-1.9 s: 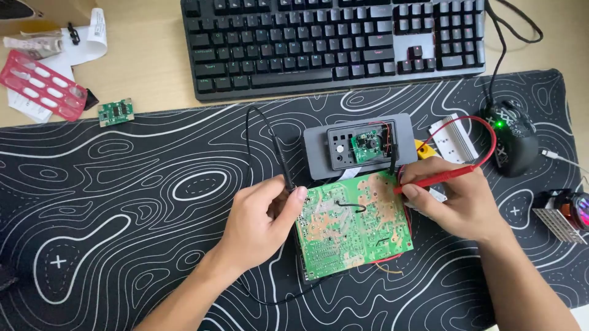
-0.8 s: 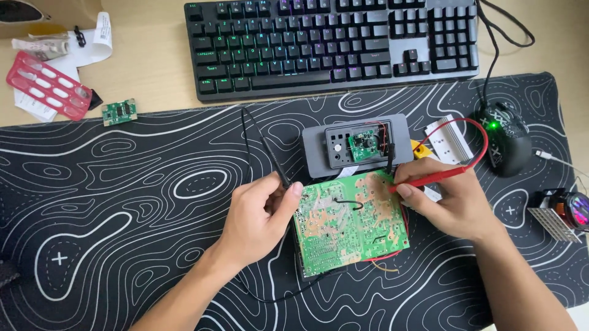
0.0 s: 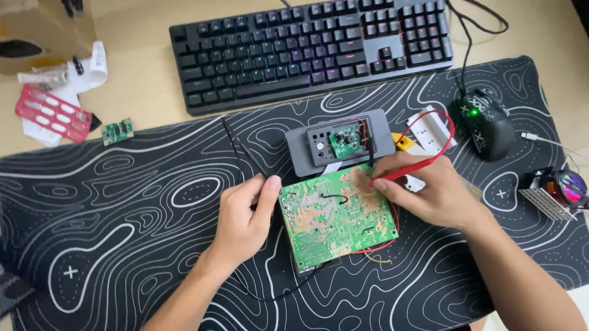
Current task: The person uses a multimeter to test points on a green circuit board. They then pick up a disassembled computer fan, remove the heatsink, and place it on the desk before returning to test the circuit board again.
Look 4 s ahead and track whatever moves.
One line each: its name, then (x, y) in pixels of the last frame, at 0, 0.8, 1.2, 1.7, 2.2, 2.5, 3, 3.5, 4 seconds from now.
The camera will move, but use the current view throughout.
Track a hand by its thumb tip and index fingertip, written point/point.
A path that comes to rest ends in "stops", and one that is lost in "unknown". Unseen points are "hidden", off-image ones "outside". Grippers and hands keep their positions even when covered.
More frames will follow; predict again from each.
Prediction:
red multimeter probe: (405, 170) (406, 172) (403, 169) (406, 172) (405, 173) (404, 173) (406, 172) (400, 175) (394, 183)
black multimeter probe: (257, 164) (252, 173) (253, 169) (252, 175) (244, 188) (249, 186) stops
left hand: (272, 180)/(274, 208) (271, 185)/(275, 179) (272, 185)/(278, 183) (272, 189)/(276, 186) (272, 181)/(261, 210) (274, 185)/(274, 204) (275, 185)/(274, 196) (274, 185)/(272, 206) (275, 186)/(273, 204)
right hand: (377, 182)/(369, 172) (377, 182)/(368, 173) (376, 183)/(368, 173) (378, 184)/(376, 181) (376, 184)/(375, 180) (376, 185)/(374, 178) (378, 186)/(377, 182) (376, 189)/(368, 176) (372, 194)/(363, 177)

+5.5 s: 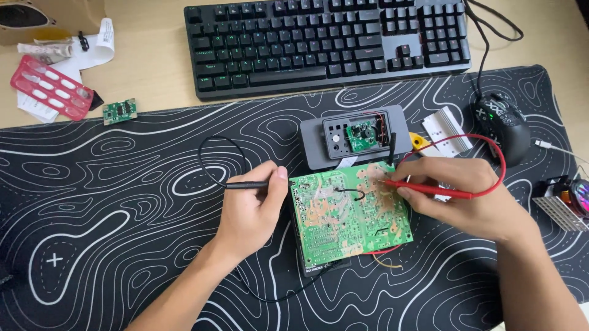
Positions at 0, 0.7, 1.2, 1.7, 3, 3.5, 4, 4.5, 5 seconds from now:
red multimeter probe: (428, 189) (448, 191) (450, 188) (453, 188) (446, 168) (443, 166) (443, 163) (442, 164) (443, 156)
right hand: (403, 195)/(395, 183) (415, 197)/(413, 196) (416, 196)/(414, 193) (421, 198)/(416, 194) (419, 184)/(411, 184) (422, 184)/(412, 183) (421, 179)/(412, 178) (419, 182)/(411, 180) (404, 160)/(397, 141)

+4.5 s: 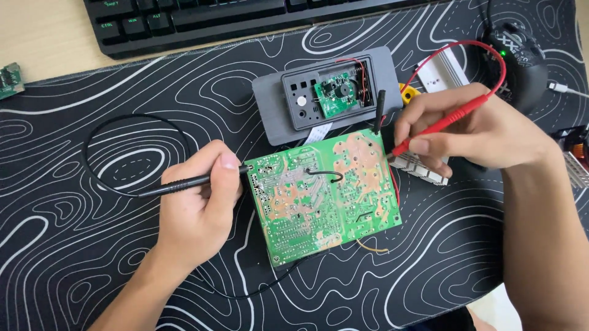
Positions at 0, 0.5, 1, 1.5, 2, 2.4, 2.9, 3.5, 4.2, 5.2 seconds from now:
red multimeter probe: (440, 125) (442, 116) (521, 132) (473, 207) (462, 207) (466, 197) (463, 200) (453, 206) (441, 202) (449, 226)
black multimeter probe: (190, 183) (192, 183) (192, 184) (190, 186) (196, 191) (202, 188) (204, 187) (196, 188) (195, 192) (193, 195)
small black screwdriver: (379, 112) (383, 114) (402, 149) (416, 176) (415, 183) (422, 176) (419, 181) (408, 186) (396, 173) (406, 190)
left hand: (231, 158)/(230, 192) (232, 158)/(231, 192) (233, 158)/(230, 194) (232, 158)/(233, 194) (237, 157)/(239, 193) (236, 155)/(242, 191) (238, 151)/(246, 189) (235, 155)/(239, 192) stops
right hand: (410, 150)/(399, 147) (391, 124)/(382, 98) (462, 139)/(458, 126) (425, 192)/(425, 168) (414, 189)/(432, 193) (423, 180)/(434, 169) (419, 189)/(425, 180) (405, 188)/(417, 179) (399, 177)/(405, 174) (414, 207)/(402, 188)

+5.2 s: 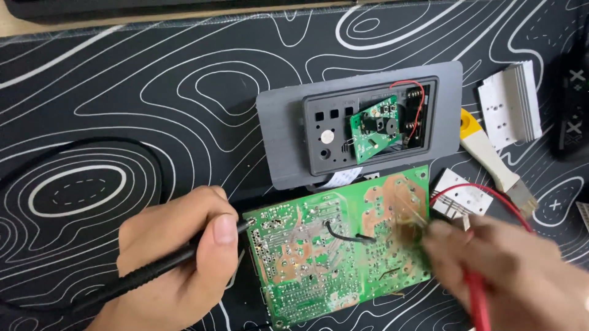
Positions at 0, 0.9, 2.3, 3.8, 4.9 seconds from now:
red multimeter probe: (476, 287) (471, 286) (501, 295) (557, 290) (564, 221)
black multimeter probe: (161, 266) (170, 257) (187, 261) (186, 260) (175, 266)
small black screwdriver: (428, 227) (424, 243) (441, 244) (455, 243) (476, 180)
left hand: (225, 215)/(225, 250) (226, 208)/(227, 249) (256, 226)/(222, 263) (256, 227)/(224, 263) (252, 226)/(226, 259)
right hand: (435, 249)/(425, 226) (436, 247)/(435, 219) (439, 264)/(447, 251) (484, 265)/(465, 247) (513, 165)/(493, 172)

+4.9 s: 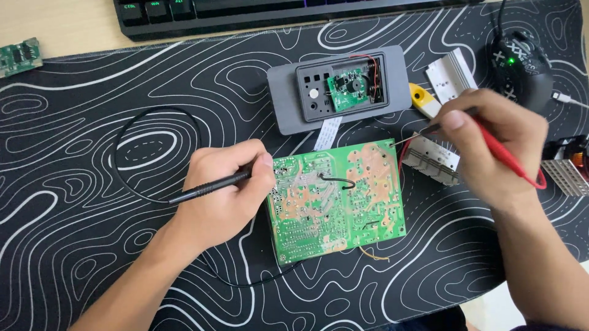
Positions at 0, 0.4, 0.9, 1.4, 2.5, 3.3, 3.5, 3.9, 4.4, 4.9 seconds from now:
red multimeter probe: (491, 143) (481, 167) (450, 219) (498, 154) (444, 116) (473, 122) (459, 122) (440, 111) (428, 112) (414, 101)
black multimeter probe: (214, 186) (216, 185) (220, 183) (216, 186) (215, 172) (219, 189) stops
small black screwdriver: (429, 130) (421, 150) (401, 194) (402, 177) stops
left hand: (266, 158)/(249, 187) (266, 158)/(247, 188) (267, 158)/(249, 188) (268, 159)/(252, 190) (264, 151)/(243, 193) (271, 163)/(255, 202) stops
right hand: (446, 109)/(438, 121) (441, 137)/(436, 146) (392, 210)/(402, 181) (446, 134)/(454, 138) (454, 99)/(447, 118) (505, 121)/(492, 105) (485, 104)/(475, 102) (455, 96)/(437, 119) (418, 120)/(413, 116) (400, 130)/(405, 131)

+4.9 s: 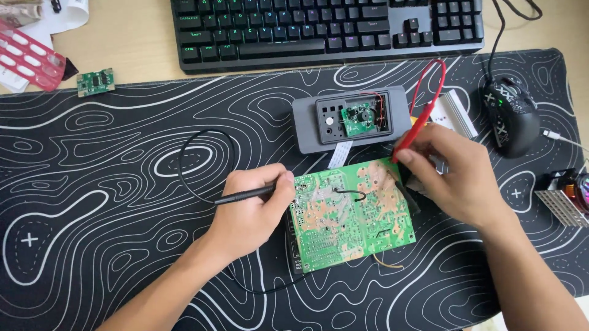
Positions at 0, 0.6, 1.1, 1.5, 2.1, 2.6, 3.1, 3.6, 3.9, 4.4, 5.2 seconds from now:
black multimeter probe: (249, 193) (244, 195) (245, 196) (247, 195) (250, 196) (236, 204) (241, 199) (259, 192) (261, 189) (266, 185) (266, 185)
small black screwdriver: (405, 192) (405, 192) (405, 192) (405, 192) (418, 179) (424, 181) (422, 189) (409, 189) (405, 191) (402, 199) (404, 187)
left hand: (291, 176)/(279, 208) (291, 176)/(284, 206) (291, 175)/(278, 207) (290, 175)/(276, 207) (291, 176)/(274, 207) (287, 177)/(280, 201) (288, 174)/(282, 198) (290, 170)/(283, 194) stops
right hand: (403, 154)/(408, 156) (405, 154)/(399, 148) (404, 142)/(411, 150) (420, 187)/(424, 173) (418, 182)/(418, 171) (423, 183)/(418, 177) (422, 190)/(426, 193) (411, 194)/(421, 203) (405, 197)/(420, 209) (403, 201)/(416, 213) (410, 184)/(432, 204)

